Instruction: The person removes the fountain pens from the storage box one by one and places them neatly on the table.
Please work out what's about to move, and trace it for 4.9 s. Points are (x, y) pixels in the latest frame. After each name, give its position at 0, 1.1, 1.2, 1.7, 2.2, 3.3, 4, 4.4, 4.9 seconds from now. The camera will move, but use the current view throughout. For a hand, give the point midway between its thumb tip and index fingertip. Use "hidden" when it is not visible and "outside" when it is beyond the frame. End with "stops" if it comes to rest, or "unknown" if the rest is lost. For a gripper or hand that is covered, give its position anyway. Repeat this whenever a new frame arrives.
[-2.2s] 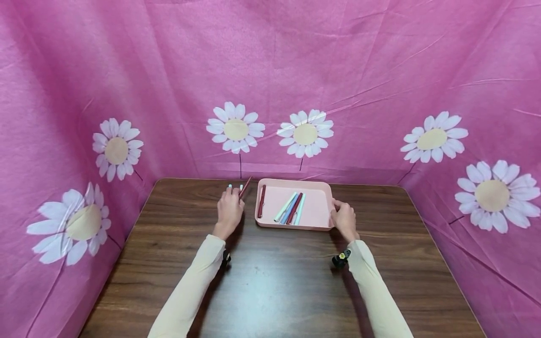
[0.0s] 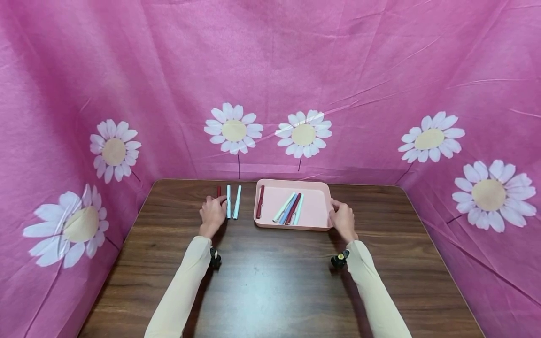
left hand: (229, 200) (228, 200) (228, 199) (234, 188) (249, 189) (279, 205) (282, 217) (277, 215) (277, 217)

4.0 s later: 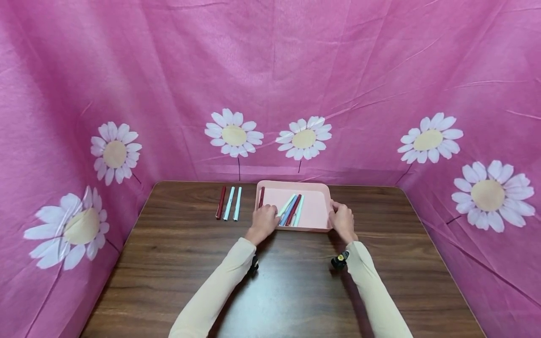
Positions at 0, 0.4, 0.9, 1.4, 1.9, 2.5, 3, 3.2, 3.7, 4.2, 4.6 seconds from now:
pale green fountain pen: (286, 207) (287, 208) (285, 208) (285, 206) (286, 208) (287, 208) (284, 209) (282, 209) (277, 199) (264, 194) (243, 192)
left hand: (283, 218) (278, 216) (277, 218) (281, 212) (282, 214) (285, 212) (279, 213) (276, 214) (271, 205) (260, 201) (238, 202)

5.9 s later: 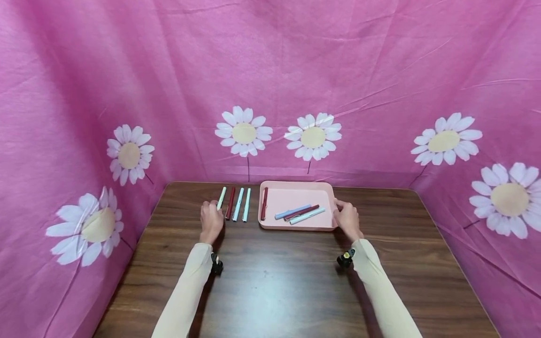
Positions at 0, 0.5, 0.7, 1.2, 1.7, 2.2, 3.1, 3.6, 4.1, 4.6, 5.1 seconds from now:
periwinkle blue fountain pen: (292, 211) (292, 211) (292, 211) (292, 211) (292, 211) (292, 211) (292, 212) (289, 213) (286, 214) (286, 213) (281, 209)
left hand: (222, 209) (223, 209) (223, 208) (228, 200) (248, 196) (268, 199) (287, 216) (284, 218) (284, 216) (284, 216) (277, 210)

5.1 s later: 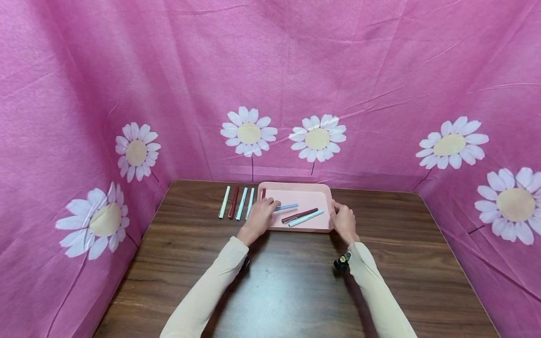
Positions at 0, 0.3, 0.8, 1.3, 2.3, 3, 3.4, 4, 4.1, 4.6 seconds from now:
periwinkle blue fountain pen: (285, 207) (280, 202) (267, 195) (248, 189) (215, 195) (214, 200) stops
left hand: (280, 210) (275, 206) (262, 201) (243, 198) (215, 205) (215, 209) (216, 208) (217, 205) (217, 203) (229, 192)

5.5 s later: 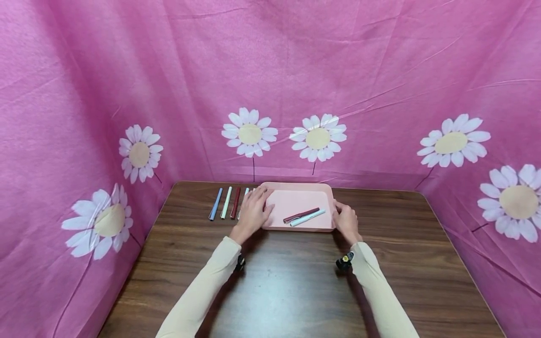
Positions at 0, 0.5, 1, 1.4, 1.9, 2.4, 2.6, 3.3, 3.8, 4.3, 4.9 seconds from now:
light blue fountain pen: (308, 218) (308, 218) (308, 218) (310, 219) (311, 222) (307, 222) (311, 224) (308, 222) (306, 220) (302, 215) (289, 210)
left hand: (277, 198) (292, 209) (303, 220) (302, 221) (301, 219) (302, 222) (302, 225) (302, 221) (299, 217) (292, 213) (278, 209)

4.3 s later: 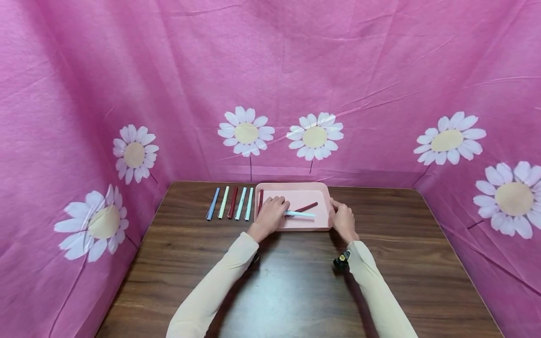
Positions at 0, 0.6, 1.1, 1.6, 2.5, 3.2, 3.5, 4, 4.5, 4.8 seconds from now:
light blue fountain pen: (299, 214) (286, 209) (271, 203) (260, 203) (220, 193) (203, 200) stops
left hand: (289, 213) (275, 208) (261, 205) (248, 206) (214, 204) (200, 215) (200, 216) (201, 216) (208, 202) (227, 195)

